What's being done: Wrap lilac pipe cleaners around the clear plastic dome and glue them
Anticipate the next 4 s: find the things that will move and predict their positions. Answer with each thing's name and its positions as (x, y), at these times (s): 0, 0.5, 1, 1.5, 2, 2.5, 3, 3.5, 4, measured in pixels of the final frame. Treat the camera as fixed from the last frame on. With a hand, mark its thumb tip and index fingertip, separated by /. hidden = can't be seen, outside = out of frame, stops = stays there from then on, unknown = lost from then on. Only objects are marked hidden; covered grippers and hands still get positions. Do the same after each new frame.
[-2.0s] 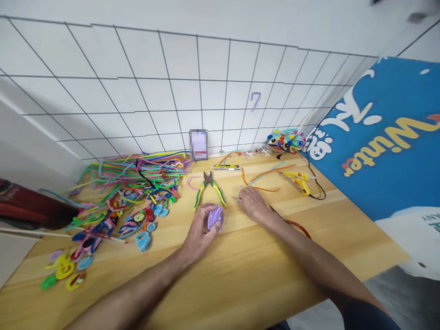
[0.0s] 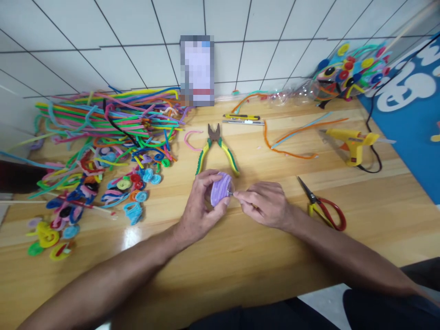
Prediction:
small silver scissors: (241, 197) (241, 197) (241, 197) (242, 197) (242, 197) (241, 198) (242, 203) (245, 210) (244, 210)

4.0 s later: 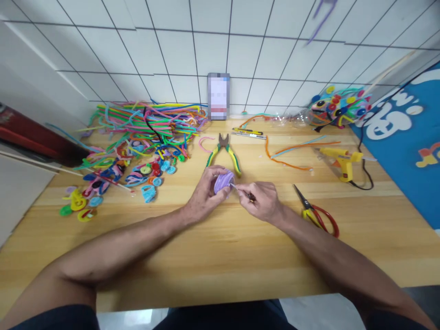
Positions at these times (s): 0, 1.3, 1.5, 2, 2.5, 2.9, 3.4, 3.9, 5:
small silver scissors: (243, 191) (241, 192) (240, 192) (240, 192) (240, 192) (239, 194) (239, 195) (241, 194) (232, 190)
right hand: (241, 188)/(235, 189) (239, 190)/(232, 189) (239, 190)/(232, 188) (239, 191)/(231, 189) (239, 191)/(232, 190) (238, 192)/(232, 191) (238, 194)/(231, 192) (239, 193)/(233, 191) (230, 191)/(226, 187)

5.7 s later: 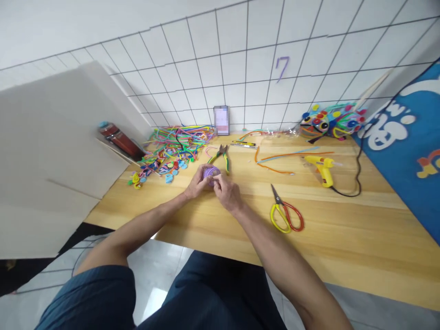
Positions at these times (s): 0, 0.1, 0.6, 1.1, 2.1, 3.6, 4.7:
left hand: (212, 176)/(211, 168) (211, 176)/(211, 168) (212, 176)/(212, 167) (216, 183)/(213, 167) stops

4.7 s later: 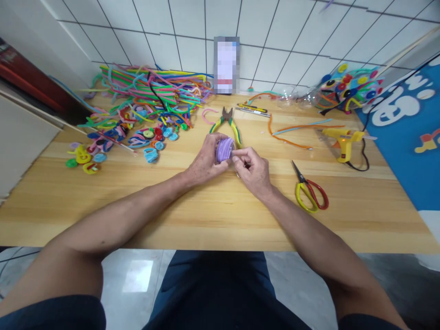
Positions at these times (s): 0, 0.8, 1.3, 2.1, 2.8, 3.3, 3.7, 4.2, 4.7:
left hand: (233, 162)/(227, 140) (232, 165)/(227, 139) (232, 164)/(228, 140) (232, 163)/(228, 139) (232, 165)/(228, 139) (232, 164)/(229, 138) (232, 161)/(230, 138) (229, 154)/(228, 138) (228, 151)/(228, 137)

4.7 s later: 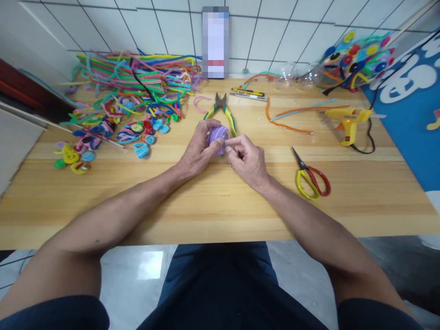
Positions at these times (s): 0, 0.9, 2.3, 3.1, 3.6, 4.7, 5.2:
small silver scissors: (234, 150) (232, 149) (233, 148) (233, 148) (232, 148) (233, 151) (261, 134)
right hand: (228, 149)/(225, 147) (229, 147)/(226, 147) (229, 146)/(227, 147) (229, 146)/(228, 147) (229, 147)/(227, 148) (224, 150)/(225, 149) (257, 132)/(256, 127)

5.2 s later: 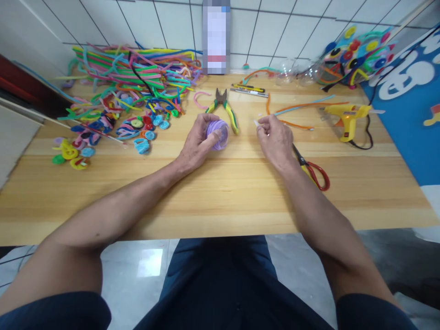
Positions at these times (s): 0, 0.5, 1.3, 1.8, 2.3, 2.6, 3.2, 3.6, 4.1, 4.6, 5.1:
left hand: (221, 130)/(219, 121) (210, 110)/(218, 121) (213, 120)/(213, 120) (212, 121)/(212, 122) unknown
right hand: (258, 128)/(256, 123) (227, 136)/(233, 126) (217, 138)/(222, 125) (217, 139)/(220, 124) (230, 130)/(224, 118) (229, 128)/(224, 122) (227, 130)/(224, 120) (225, 133)/(221, 122) (217, 138)/(221, 122) (214, 143)/(220, 121) (213, 144)/(223, 117)

